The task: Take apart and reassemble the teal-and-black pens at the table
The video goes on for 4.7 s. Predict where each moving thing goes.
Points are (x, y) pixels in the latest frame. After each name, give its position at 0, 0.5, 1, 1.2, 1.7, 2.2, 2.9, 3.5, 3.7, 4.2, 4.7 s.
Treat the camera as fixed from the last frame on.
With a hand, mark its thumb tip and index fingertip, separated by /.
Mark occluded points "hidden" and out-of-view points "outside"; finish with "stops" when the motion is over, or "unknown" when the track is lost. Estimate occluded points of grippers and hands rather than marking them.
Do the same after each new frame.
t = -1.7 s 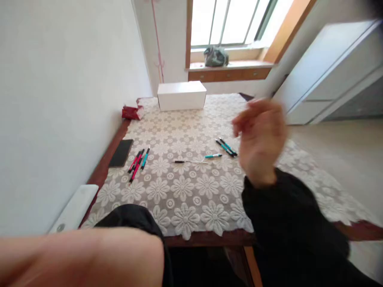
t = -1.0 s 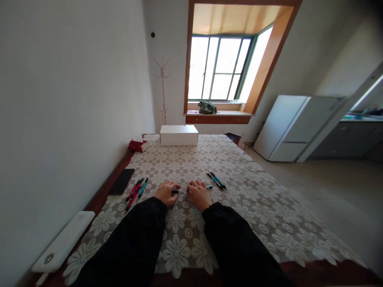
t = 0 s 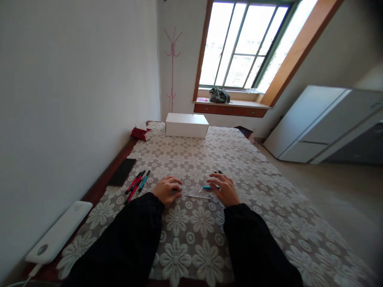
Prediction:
teal-and-black pen barrel: (209, 188) (211, 187) (209, 187) (208, 190) (210, 186) (207, 191) (199, 198) (195, 194) (199, 191) (197, 193) (196, 195)
left hand: (182, 195)/(181, 195) (179, 189)/(183, 186) (181, 190)/(183, 189) (182, 190)/(184, 190) (183, 191)/(186, 191) (184, 190)/(187, 191) (192, 199)/(191, 197) (190, 196)/(190, 193) (189, 194)/(189, 192) (187, 192)/(187, 191) (190, 197)/(189, 195)
right hand: (209, 185)/(205, 184) (210, 188)/(206, 187) (206, 190)/(201, 186) (203, 191)/(200, 190) (209, 188)/(206, 187) (203, 190)/(201, 191) (196, 196)/(193, 197) (197, 196)/(194, 194) (197, 195)/(194, 193) (195, 196)/(192, 193) (194, 197)/(190, 195)

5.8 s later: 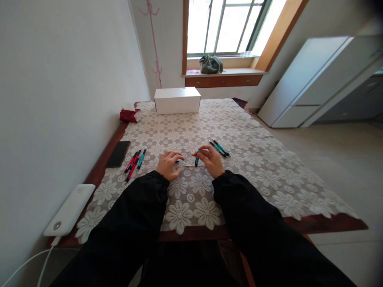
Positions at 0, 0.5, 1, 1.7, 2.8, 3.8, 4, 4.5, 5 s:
thin white pen refill: (189, 166) (189, 166) (189, 165) (186, 157) (185, 161) hidden hidden hidden hidden
left hand: (178, 168)/(183, 162) (177, 170)/(180, 166) (184, 170)/(185, 165) (177, 160)/(180, 160) (180, 162)/(182, 162) (178, 157)/(180, 158) (176, 165)/(178, 163) (178, 164)/(179, 163) (179, 163)/(180, 163)
right hand: (196, 156)/(199, 152) (193, 160)/(190, 160) (194, 159)/(192, 159) (202, 155)/(198, 154) (191, 163)/(188, 163) (192, 162)/(189, 163) (194, 161)/(191, 161) (193, 165)/(191, 165) (192, 164)/(191, 164)

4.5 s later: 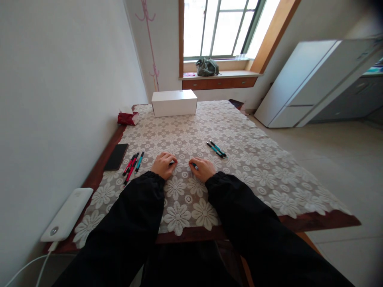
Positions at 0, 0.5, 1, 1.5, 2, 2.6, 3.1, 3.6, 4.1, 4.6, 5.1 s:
left hand: (176, 164)/(177, 164) (177, 164)/(177, 164) (177, 164)/(178, 164) (177, 163)/(178, 161) (177, 164)/(179, 162) (179, 165)/(180, 163) (179, 166)/(180, 165) (179, 164)/(180, 160) (180, 162)/(177, 152) (171, 163)/(174, 161) (172, 159)/(175, 157)

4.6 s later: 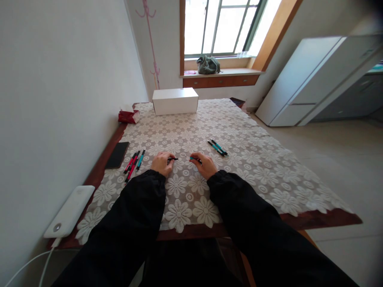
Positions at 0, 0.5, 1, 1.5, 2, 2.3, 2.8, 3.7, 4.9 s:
black pen grip section: (173, 159) (174, 155) (176, 156) (181, 161) (181, 161) stops
left hand: (172, 161)/(175, 160) (173, 158)/(176, 156) (176, 159)/(178, 157) (181, 164)/(182, 161) (182, 165)/(182, 162) (182, 164)/(183, 162) (181, 161)/(180, 160) (178, 159)/(177, 161) (179, 159)/(179, 157)

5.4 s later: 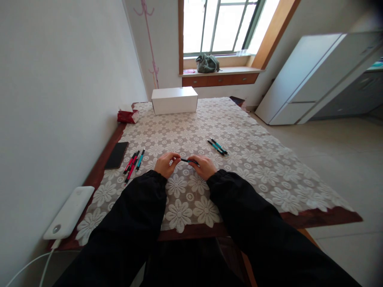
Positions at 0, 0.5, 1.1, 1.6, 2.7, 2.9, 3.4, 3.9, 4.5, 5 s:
teal-and-black pen barrel: (192, 161) (191, 161) (191, 161) (191, 160) (211, 149) (212, 148) (217, 148) stops
black pen grip section: (184, 160) (183, 160) (182, 161) (182, 160) (205, 144) (206, 143) (212, 143) stops
teal-and-black pen: (140, 159) (140, 159) (140, 159) (140, 159) (140, 159) (140, 159) (141, 157) (142, 156) (163, 148) (187, 160)
left hand: (179, 159)/(179, 158) (179, 160)/(179, 160) (179, 159)/(177, 166) (180, 160)/(178, 163) (162, 155)/(160, 149) (148, 157)/(145, 149) (145, 158)/(147, 153) (146, 158)/(144, 153) (165, 151)/(162, 143) (182, 162)/(179, 160)
right hand: (189, 163)/(187, 161) (189, 163)/(187, 162) (189, 163)/(187, 161) (190, 162)/(188, 161) (214, 152)/(217, 150) (214, 152)/(216, 152) (220, 151)/(222, 150) (217, 151)/(218, 150) (199, 156)/(199, 158) (192, 163)/(190, 162)

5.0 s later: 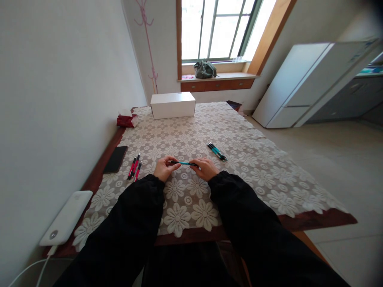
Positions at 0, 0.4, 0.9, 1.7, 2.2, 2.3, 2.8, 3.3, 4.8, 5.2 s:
teal-and-black pen: (185, 163) (185, 168) (184, 168) (185, 168) (184, 166) (184, 167) (185, 167) (188, 164) (195, 162) (199, 159)
left hand: (181, 165)/(178, 163) (180, 170)/(181, 167) (180, 167)/(179, 172) (181, 168)/(179, 170) (180, 167)/(179, 170) (180, 167)/(179, 170) (182, 170)/(180, 168) (177, 165)/(178, 165) stops
right hand: (191, 167)/(189, 166) (191, 170)/(189, 169) (191, 169)/(189, 169) (191, 169)/(189, 167) (191, 169)/(188, 168) (191, 169)/(188, 168) (191, 168)/(188, 168) (194, 165)/(189, 164) (201, 163)/(193, 163) (205, 159)/(199, 158)

